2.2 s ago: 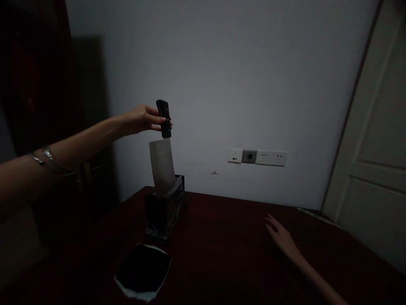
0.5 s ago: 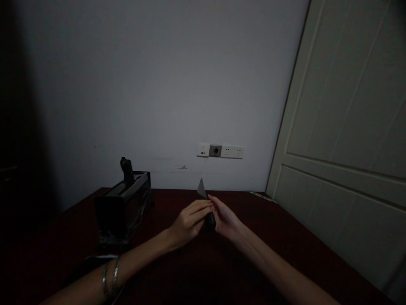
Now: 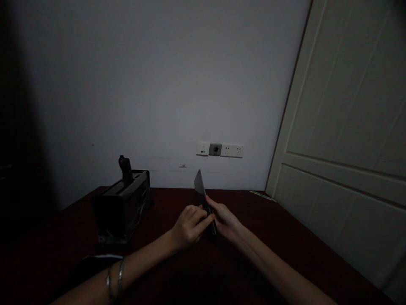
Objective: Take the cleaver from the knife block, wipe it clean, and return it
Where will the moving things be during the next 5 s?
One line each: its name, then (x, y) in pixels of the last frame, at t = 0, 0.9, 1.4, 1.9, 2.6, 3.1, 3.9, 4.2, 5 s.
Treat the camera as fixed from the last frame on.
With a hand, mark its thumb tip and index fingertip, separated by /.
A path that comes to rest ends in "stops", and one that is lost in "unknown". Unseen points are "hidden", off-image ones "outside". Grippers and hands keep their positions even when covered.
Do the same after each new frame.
steel cleaver with black handle: (204, 196) (210, 201) (212, 214) (212, 216) (208, 221) (201, 228) (206, 222) (208, 222) (207, 225)
black and white wiping cloth: (94, 269) (94, 269) (94, 269) (96, 304) (105, 298) (179, 195) (217, 213) (217, 217) (212, 207)
left hand: (205, 224)/(214, 217) (149, 262)/(159, 255) (93, 284)/(90, 283) (91, 282)/(96, 277) (108, 263)/(111, 262) (179, 194)/(179, 194) (217, 218)/(224, 210) (216, 226)/(225, 210) (215, 216)/(220, 197)
right hand: (205, 196)/(201, 207) (216, 206)/(212, 210) (220, 221)/(220, 224) (220, 224)/(220, 228) (217, 228)/(215, 234) (212, 234)/(208, 243) (218, 231)/(212, 242) (221, 230)/(214, 240) (219, 233)/(215, 246)

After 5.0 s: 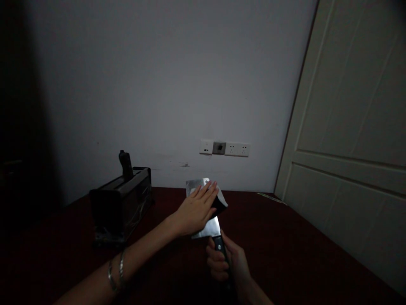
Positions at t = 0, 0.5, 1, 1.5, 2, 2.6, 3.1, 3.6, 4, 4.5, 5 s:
black and white wiping cloth: (213, 202) (212, 199) (211, 193) (206, 188) (210, 192) (219, 207) (215, 201) (214, 202) (211, 196) (207, 189) (214, 204)
left hand: (217, 215)/(222, 195) (218, 208)/(222, 188) (215, 201)/(218, 184) (211, 192)/(212, 176) (214, 198)/(217, 181) (221, 209)/(223, 190) (220, 203)/(221, 186) (220, 205)/(221, 187) unknown
right hand: (221, 233)/(216, 248) (221, 233)/(216, 249) (221, 230)/(215, 244) (222, 228)/(216, 241) (224, 227)/(216, 237) (223, 229)/(217, 242) (222, 231)/(215, 244) (221, 232)/(217, 249) (221, 233)/(216, 247) (222, 232)/(217, 244) (224, 230)/(219, 243)

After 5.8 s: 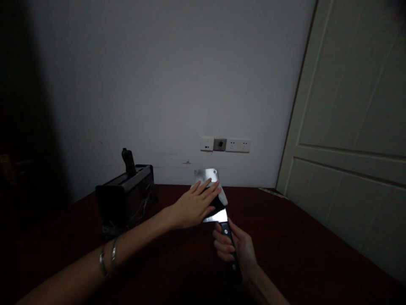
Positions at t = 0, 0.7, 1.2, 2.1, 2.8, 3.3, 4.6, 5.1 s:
steel cleaver with black handle: (214, 210) (215, 210) (216, 210) (211, 212) (211, 213) (211, 214) (209, 216) (208, 217)
black and white wiping cloth: (214, 199) (216, 206) (213, 202) (219, 208) (213, 188) (218, 202) (209, 184) (204, 182)
left hand: (213, 208)/(222, 190) (213, 214)/(224, 195) (210, 206)/(219, 189) (219, 212)/(227, 193) (216, 196)/(222, 180) (219, 211)/(227, 191) (214, 192)/(219, 175) (206, 186)/(211, 171)
right hand: (226, 220)/(221, 231) (226, 221)/(221, 232) (227, 219)/(222, 230) (224, 223)/(219, 235) (223, 222)/(218, 235) (224, 223)/(219, 236) (222, 226)/(219, 240) (222, 226)/(218, 241)

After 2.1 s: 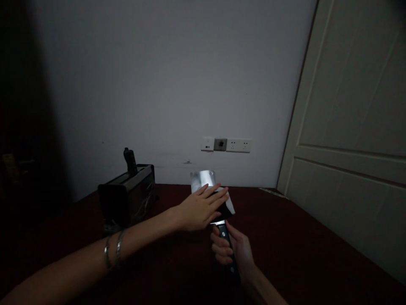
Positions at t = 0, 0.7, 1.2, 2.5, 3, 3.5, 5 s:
black and white wiping cloth: (219, 207) (214, 188) (218, 201) (210, 183) (204, 181) (198, 182) (219, 202)
left hand: (219, 211)/(228, 193) (216, 195)/(222, 179) (220, 209)/(227, 190) (214, 191)/(219, 174) (207, 186)/(212, 170) (197, 190)/(204, 174) (218, 212)/(228, 192)

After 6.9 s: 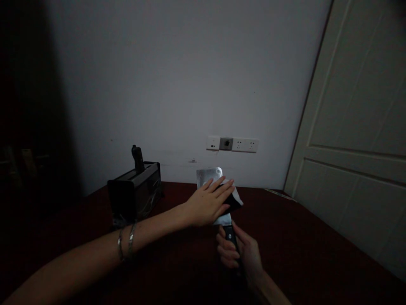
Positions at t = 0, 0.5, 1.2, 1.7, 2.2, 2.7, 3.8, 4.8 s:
steel cleaver with black handle: (217, 212) (221, 209) (215, 213) (214, 216) (219, 211) (221, 210) (220, 208) (216, 200)
black and white wiping cloth: (227, 198) (232, 206) (229, 210) (222, 205) (216, 200) (226, 208) (194, 168) (195, 225)
left hand: (229, 207)/(235, 187) (231, 212)/(238, 193) (227, 216)/(238, 198) unknown
right hand: (230, 223)/(226, 237) (233, 221)/(229, 234) (230, 224)/(225, 238) (228, 224)/(224, 238) (232, 221)/(228, 233) (233, 223)/(228, 234) (231, 220)/(228, 231) (217, 212)/(211, 216)

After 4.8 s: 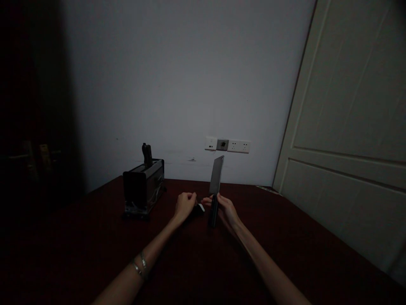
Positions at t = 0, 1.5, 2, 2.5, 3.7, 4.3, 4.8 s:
steel cleaver with black handle: (216, 186) (195, 179) (196, 181) (198, 181) (205, 184) (207, 188) (207, 187)
black and white wiping cloth: (198, 208) (198, 213) (202, 208) (225, 161) (198, 183) (204, 165) (204, 160)
left hand: (196, 194)/(197, 205) (186, 186)/(192, 200) (188, 188)/(190, 203) (190, 190)/(191, 205) (193, 192)/(196, 210) (195, 194)/(199, 213) (195, 193)/(198, 213)
right hand: (217, 194)/(211, 198) (196, 216)/(193, 212) (200, 207)/(197, 205) (226, 158)/(227, 156) (203, 189)/(194, 184) (206, 172)/(199, 167) (203, 165)/(198, 160)

